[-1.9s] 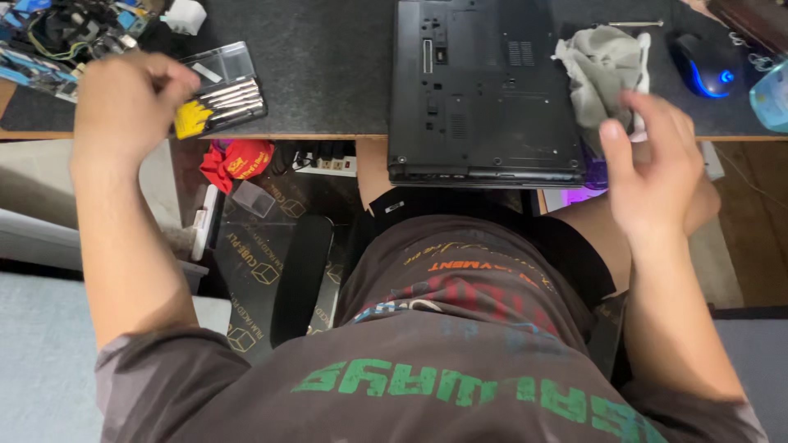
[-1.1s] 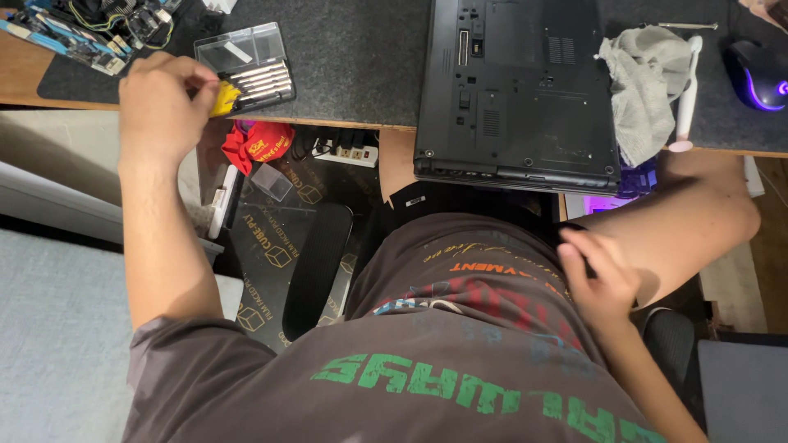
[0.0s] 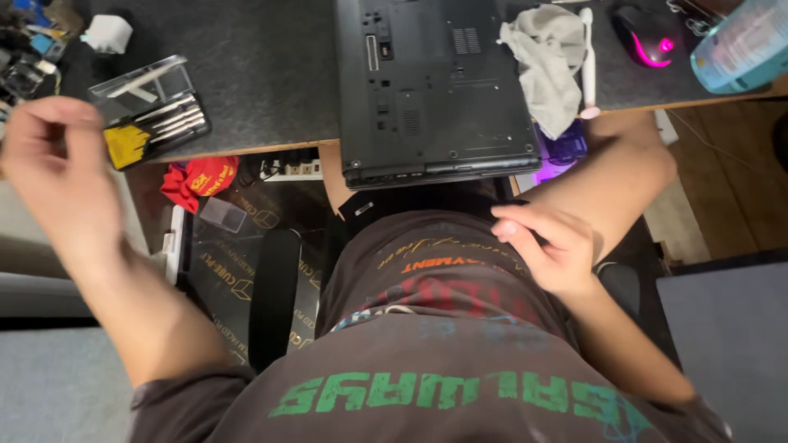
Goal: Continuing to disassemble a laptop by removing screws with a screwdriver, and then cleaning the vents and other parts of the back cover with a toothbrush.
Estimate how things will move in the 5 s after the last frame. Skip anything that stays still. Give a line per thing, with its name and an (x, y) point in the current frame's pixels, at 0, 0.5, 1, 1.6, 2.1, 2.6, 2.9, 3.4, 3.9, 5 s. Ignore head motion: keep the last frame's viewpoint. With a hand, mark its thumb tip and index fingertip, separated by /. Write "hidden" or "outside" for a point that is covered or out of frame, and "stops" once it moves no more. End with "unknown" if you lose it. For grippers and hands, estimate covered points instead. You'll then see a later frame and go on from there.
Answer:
small silver precision screwdriver: hidden (439, 96) (426, 85) (439, 59) (438, 66) (419, 80) (415, 79) (413, 77) (411, 81) (408, 88)
left hand: (83, 113)/(86, 113) (388, 110)/(391, 123) (373, 114)/(377, 136) (386, 116)/(391, 124) (387, 115)/(393, 120) (387, 118)/(394, 128) stops
right hand: (503, 224)/(496, 214) (447, 79)/(433, 83) (428, 67)/(430, 91) (443, 29)/(447, 51) (433, 43)/(443, 61) (414, 56)/(445, 60) (408, 61)/(438, 58) (395, 60)/(433, 53) (390, 64)/(428, 55) (390, 77)/(447, 69)

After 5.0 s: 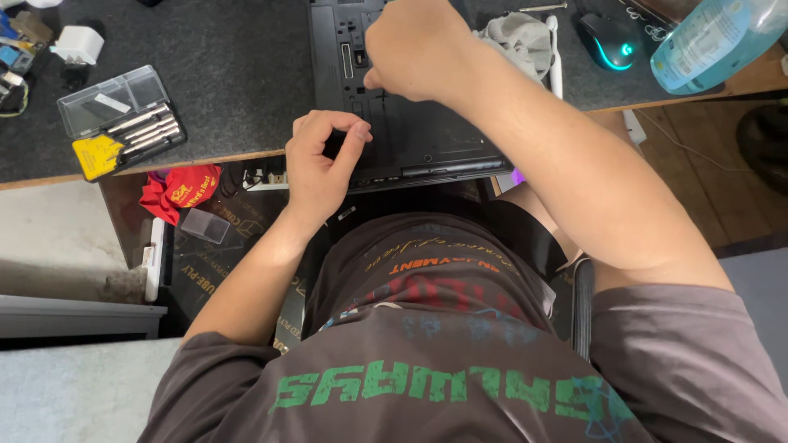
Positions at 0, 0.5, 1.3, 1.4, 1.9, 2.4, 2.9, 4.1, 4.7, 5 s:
small silver precision screwdriver: (383, 94) (385, 95) hidden hidden hidden hidden hidden hidden (519, 53) (564, 105)
left hand: (360, 124)/(366, 135) (360, 123)/(366, 134) (383, 80)/(394, 91) (389, 78)/(398, 83) (396, 75)/(397, 84) (402, 79)/(370, 88) (395, 88)/(379, 92) (370, 97)/(381, 93) (377, 73)/(370, 93) (382, 91)/(371, 91)
right hand: (365, 83)/(420, 75) (370, 85)/(417, 81) (394, 68)/(386, 42) (407, 66)/(409, 52) (417, 65)/(411, 62) (412, 68)/(407, 74) (409, 65)/(423, 69) (387, 77)/(368, 72) (490, 44)/(502, 28) (556, 90)/(564, 84)

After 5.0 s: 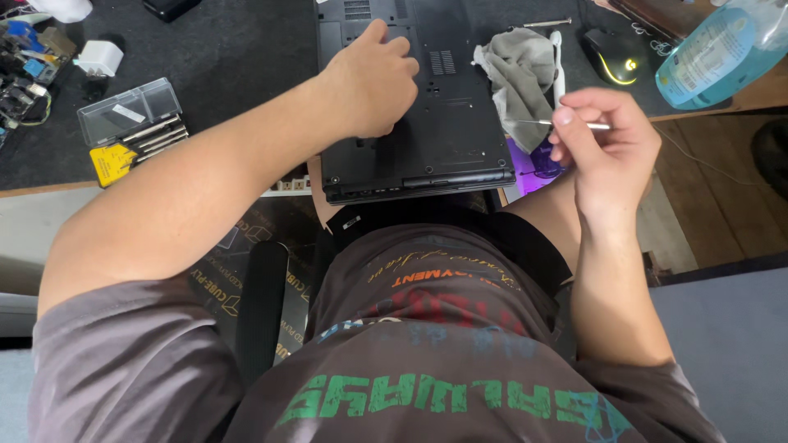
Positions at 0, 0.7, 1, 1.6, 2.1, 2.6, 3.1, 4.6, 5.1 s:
small silver precision screwdriver: (566, 123) (546, 200) (516, 206) (502, 213) (498, 214) (496, 216) (494, 218) (490, 222) (488, 223)
left hand: (389, 106)/(378, 106) (404, 128)/(377, 109) (404, 119)/(377, 109) (399, 112)/(388, 92) (389, 115)/(382, 101) (392, 116)/(383, 102) (386, 115)/(378, 107) (379, 124)/(378, 127) (165, 95)/(173, 100)
right hand: (558, 108)/(566, 102) (535, 189)/(539, 187) (512, 198)/(512, 196) (494, 207)/(494, 204) (490, 209)/(490, 205) (487, 211)/(488, 207) (483, 214)/(486, 209) (477, 219)/(478, 214) (476, 219)/(478, 213)

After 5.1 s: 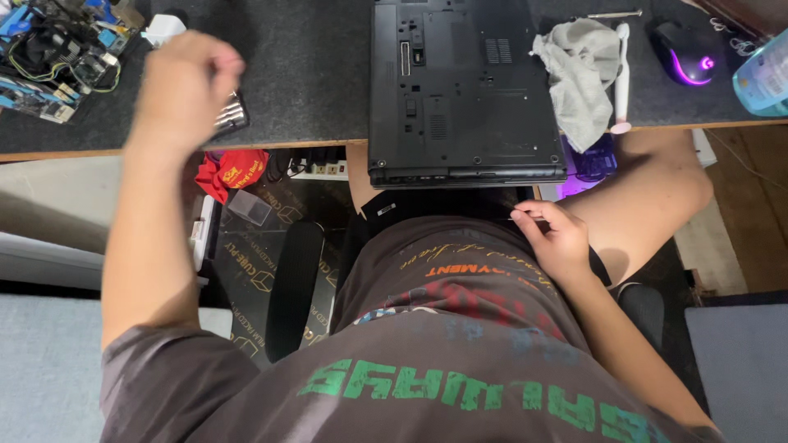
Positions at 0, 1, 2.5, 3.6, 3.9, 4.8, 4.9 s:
small silver precision screwdriver: (529, 219) (520, 222) (523, 221) (455, 222) (434, 210) (444, 223) (444, 224)
small vented laptop cover plate: (437, 123) (437, 123) (362, 56) (307, 83) stops
left hand: (227, 66)/(233, 73) (416, 100)/(430, 105) (376, 56)/(379, 49) (446, 211)/(465, 212) (422, 200)/(439, 203) (438, 214)/(444, 213) (438, 213)/(444, 212)
right hand: (517, 214)/(520, 208) (507, 220)/(510, 214) (510, 218)/(511, 212) (450, 229)/(455, 228) (470, 222)/(469, 217) (459, 251)/(474, 219) (481, 234)/(481, 219)

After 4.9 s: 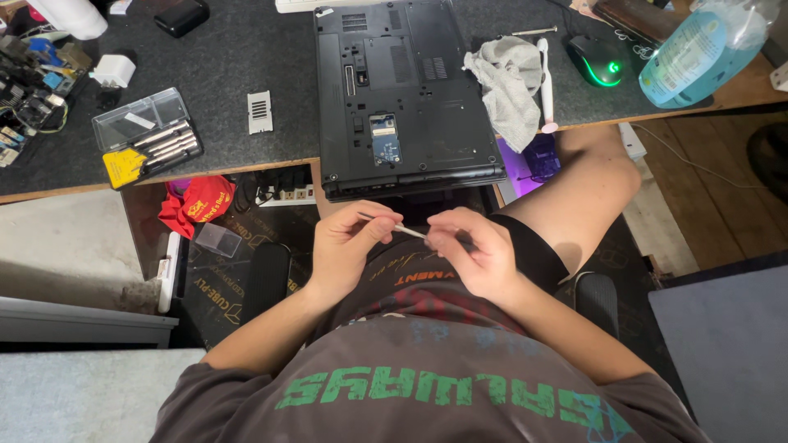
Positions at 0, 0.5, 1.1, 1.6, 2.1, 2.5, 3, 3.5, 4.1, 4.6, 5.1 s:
small silver precision screwdriver: (399, 229) (404, 234) (412, 243) (401, 263) (350, 236) (319, 171) (286, 101) stops
left hand: (391, 218)/(397, 217) (393, 223)/(397, 222) (403, 234)/(406, 230) (388, 249)/(395, 250) (330, 207)/(346, 219) (306, 83)/(288, 99) (312, 159)/(296, 185) (285, 324)/(254, 277) (286, 352)/(254, 313) (276, 348)/(245, 306) (279, 347)/(250, 297)
right hand: (433, 235)/(431, 220) (430, 262)/(440, 227) (438, 258)/(445, 232) (432, 283)/(432, 263) (420, 285)/(422, 254) (412, 279)/(410, 272) (440, 253)/(439, 253) (565, 336)/(581, 294) (563, 345)/(558, 318) unknown

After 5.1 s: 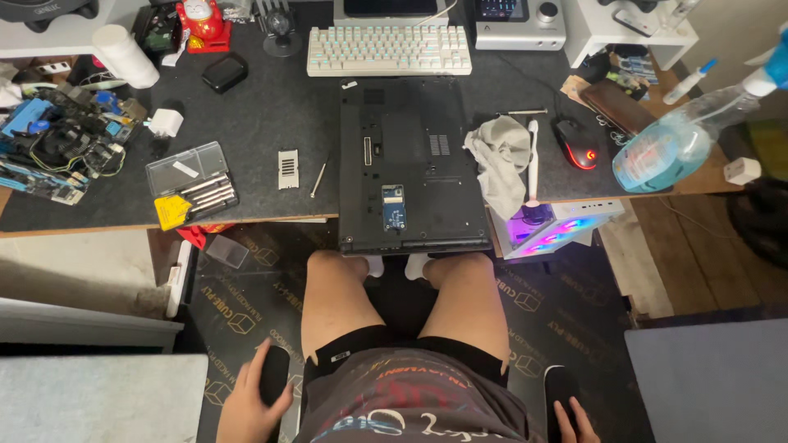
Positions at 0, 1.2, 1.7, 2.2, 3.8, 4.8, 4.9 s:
spray bottle of blue cleaner: (683, 141) (683, 141) (683, 141) (683, 141) (665, 204) (475, 295) (473, 297)

